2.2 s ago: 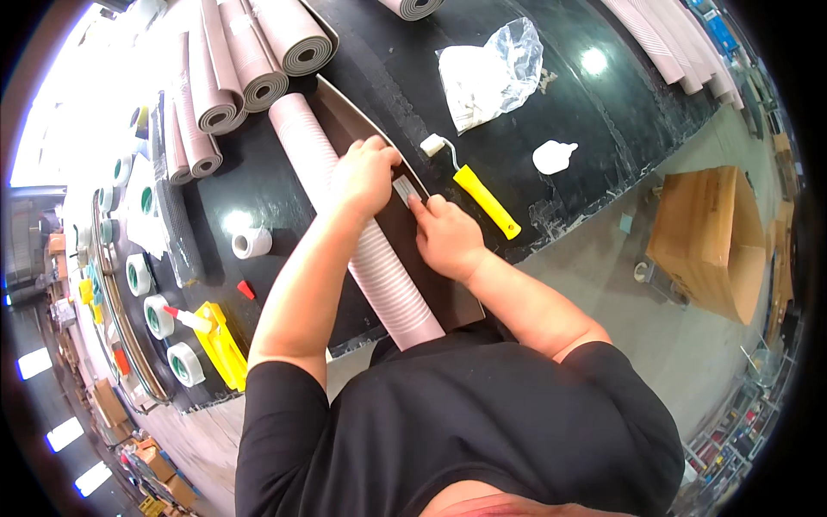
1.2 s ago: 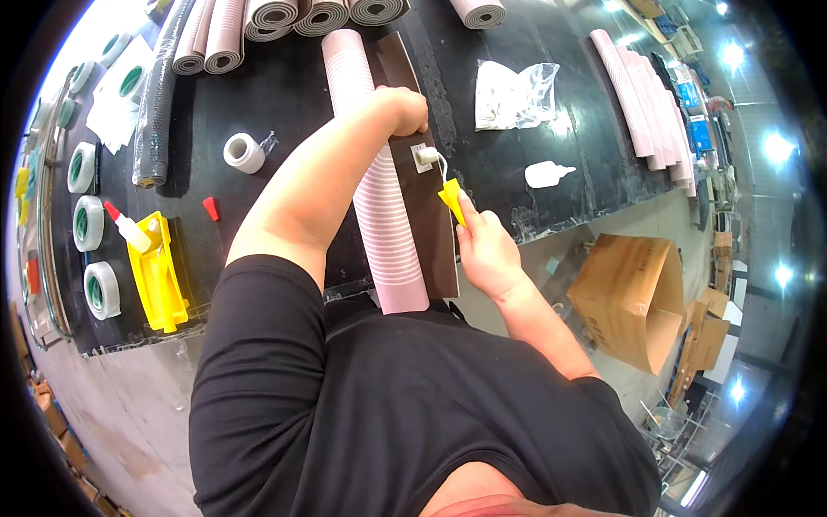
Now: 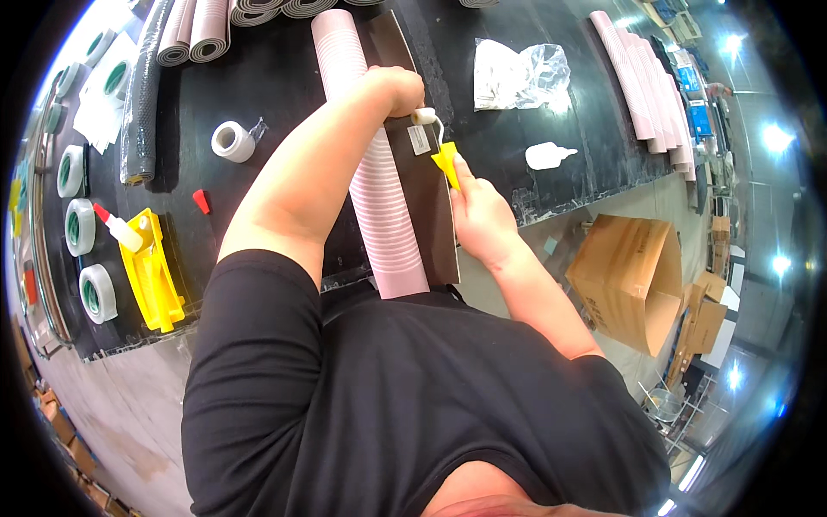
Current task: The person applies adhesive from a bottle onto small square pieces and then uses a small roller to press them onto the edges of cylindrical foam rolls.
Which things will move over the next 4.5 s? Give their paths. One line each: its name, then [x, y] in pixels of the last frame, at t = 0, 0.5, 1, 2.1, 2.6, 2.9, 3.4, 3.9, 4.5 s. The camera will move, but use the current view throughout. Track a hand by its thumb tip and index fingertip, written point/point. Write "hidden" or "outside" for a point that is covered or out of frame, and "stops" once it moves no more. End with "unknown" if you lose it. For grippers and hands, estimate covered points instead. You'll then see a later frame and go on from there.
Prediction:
pink rolled foam mat: [375, 162] [372, 162] [373, 166] [372, 163] [369, 163] [366, 163] [363, 163] [361, 154] [355, 127]
small yellow-handled roller: [446, 160] [437, 156] [441, 179] [446, 178] [436, 174] [440, 189] [448, 178] [501, 181] [461, 166]
left hand: [409, 110]/[414, 110] [413, 110]/[414, 106] [409, 107]/[413, 106] [410, 109]/[412, 106] [405, 108]/[412, 108] [408, 107]/[412, 106] [411, 110]/[413, 107] [409, 96]/[418, 90] [411, 229]/[357, 181]
right hand: [452, 197]/[453, 164] [446, 187]/[447, 159] [449, 210]/[451, 179] [458, 205]/[455, 175] [448, 203]/[447, 172] [452, 220]/[450, 189] [457, 212]/[458, 182] [475, 207]/[497, 173] [448, 213]/[458, 159]

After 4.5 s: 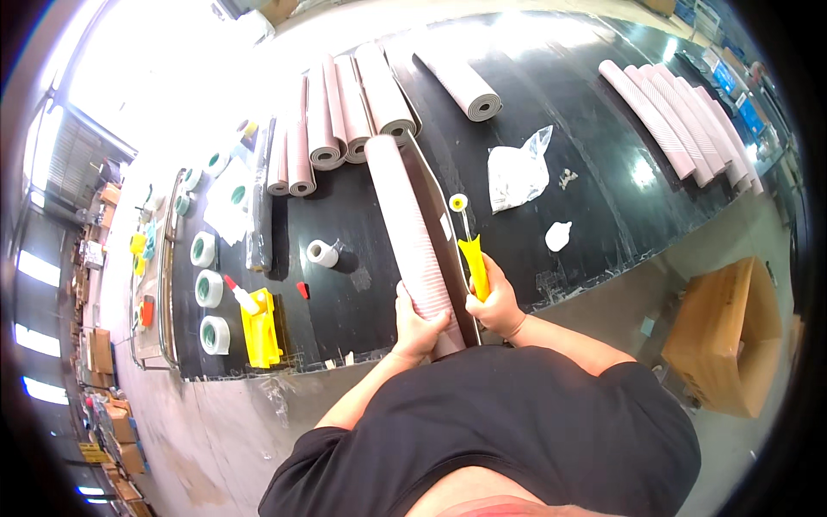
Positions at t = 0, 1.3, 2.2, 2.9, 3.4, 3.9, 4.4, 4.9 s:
pink rolled foam mat: [412, 239] [360, 93] [368, 99] stops
pink rolled foam mat: [650, 115] [650, 115] [640, 114] [597, 123] [418, 238] [412, 259] [410, 263] [402, 271]
small yellow-handled roller: [473, 258] [611, 185] [625, 175] stops
left hand: [445, 311]/[405, 277] [359, 136]/[347, 111] [366, 256]/[349, 215] [456, 215]/[436, 172] [450, 263]/[426, 250] [440, 272]/[437, 261] [441, 276]/[443, 250] [421, 285]/[432, 258]
right hand: [470, 297]/[476, 253] [608, 199]/[628, 188] [663, 171]/[678, 155] [633, 223]/[627, 186] [462, 328]/[485, 290] [464, 316]/[482, 304] [488, 285]/[495, 277] [547, 240]/[555, 230]

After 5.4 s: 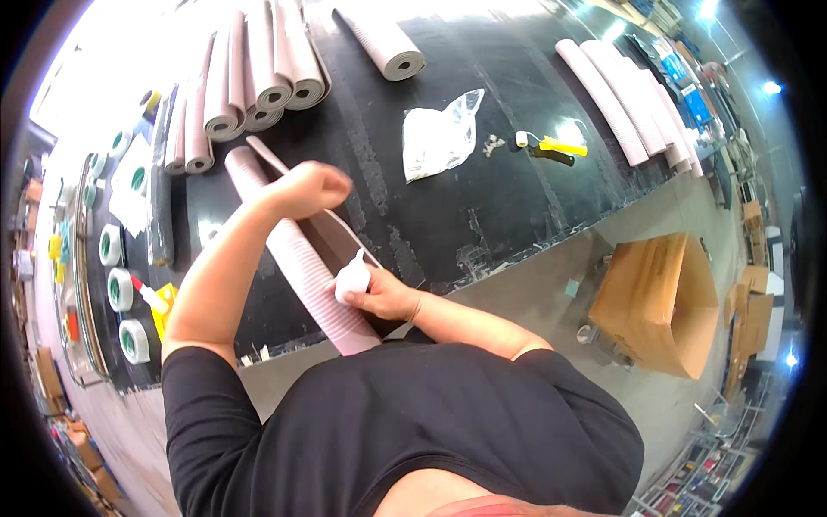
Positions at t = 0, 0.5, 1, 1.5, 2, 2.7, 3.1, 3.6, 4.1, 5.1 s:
pink rolled foam mat: [300, 256] [258, 180] [256, 184] [254, 186] [293, 257] [293, 257] [293, 257] [296, 257] [299, 250] [305, 251]
white glue bottle: [351, 279] [359, 276] [359, 275] [358, 274] [374, 261] [370, 259] [365, 266] [349, 274] [338, 249] [357, 197]
small white label: hidden hidden hidden hidden [325, 246] [339, 266] [342, 267] [323, 220] [339, 191] [355, 187]
left hand: [343, 201]/[349, 192] [435, 136]/[436, 136] [442, 142]/[444, 139] [447, 126]/[444, 125] [316, 249]/[319, 245] [332, 279]/[324, 249] [334, 273]/[331, 272] [317, 219]/[318, 214] [334, 190]/[335, 187] [351, 186]/[354, 185]
right hand: [344, 298]/[335, 287] [346, 297]/[338, 282] [347, 297]/[340, 283] [346, 296]/[339, 279] [354, 280]/[349, 270] [350, 270]/[353, 263] [348, 278]/[350, 267] [351, 285]/[352, 268] [356, 264]/[356, 245] [384, 193]/[369, 195]

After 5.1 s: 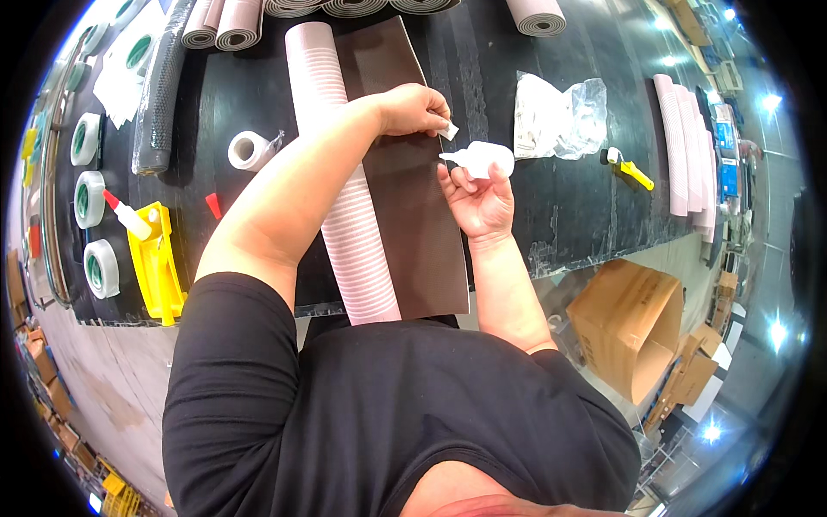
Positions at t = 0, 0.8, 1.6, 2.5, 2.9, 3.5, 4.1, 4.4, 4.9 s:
white glue bottle: [483, 160] [497, 158] [478, 169] [465, 170] [466, 172] [469, 179] [473, 172] [467, 172] [475, 174]
right hand: [501, 163]/[479, 155] [516, 164]/[494, 147] [457, 165]/[453, 164] [441, 171]/[443, 162] [439, 172]/[443, 163] [441, 179]/[444, 171] [450, 170]/[448, 164] [440, 171]/[445, 161] [449, 169]/[452, 162]

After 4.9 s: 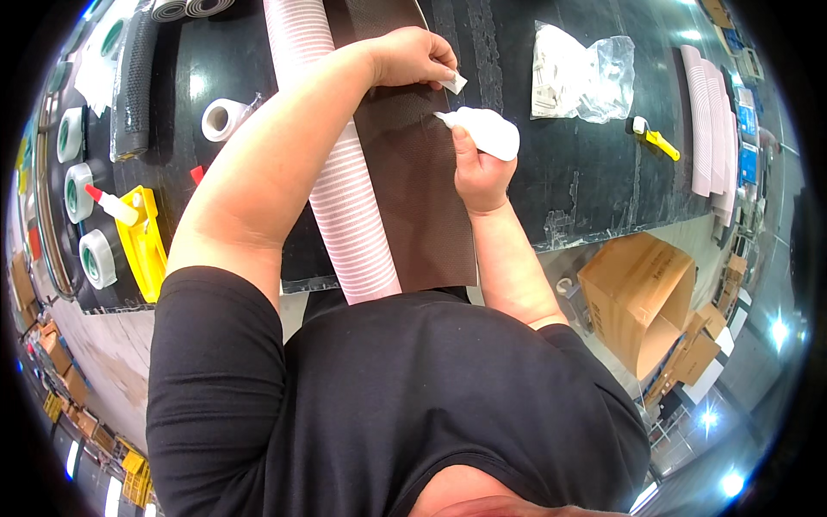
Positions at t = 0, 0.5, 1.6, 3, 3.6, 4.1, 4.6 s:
white glue bottle: [486, 132] [487, 134] [496, 158] [496, 151] [527, 177] [560, 154] [596, 169]
right hand: [455, 126]/[459, 118] [458, 126]/[459, 120] [459, 151]/[461, 143] [465, 145]/[465, 143] [539, 156]/[508, 161] [573, 168]/[575, 159] [516, 164]/[521, 152]

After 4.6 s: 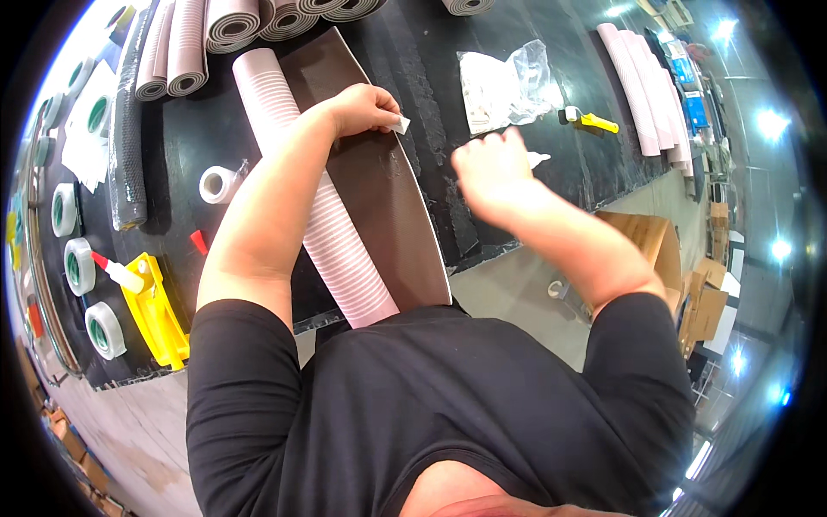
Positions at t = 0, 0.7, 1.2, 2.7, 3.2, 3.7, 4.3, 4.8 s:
small yellow-handled roller: [593, 120] [593, 120] [593, 120] [593, 120] [593, 120] [593, 120] [593, 120] [601, 137]
small white label: [402, 124] [382, 164] [391, 170] [389, 157] stops
left hand: [398, 121]/[397, 122] [376, 164]/[370, 150] [377, 167]/[379, 154] [377, 153]/[375, 139] [373, 139]/[367, 125] [376, 136]/[372, 120] [365, 118]/[368, 112] [359, 124]/[366, 118]
right hand: [468, 178]/[470, 168] [397, 189]/[405, 176] [392, 186]/[396, 182] [393, 190]/[389, 171] [392, 190]/[389, 171] [392, 193]/[385, 175] [620, 142]/[628, 124] [597, 145]/[605, 146]

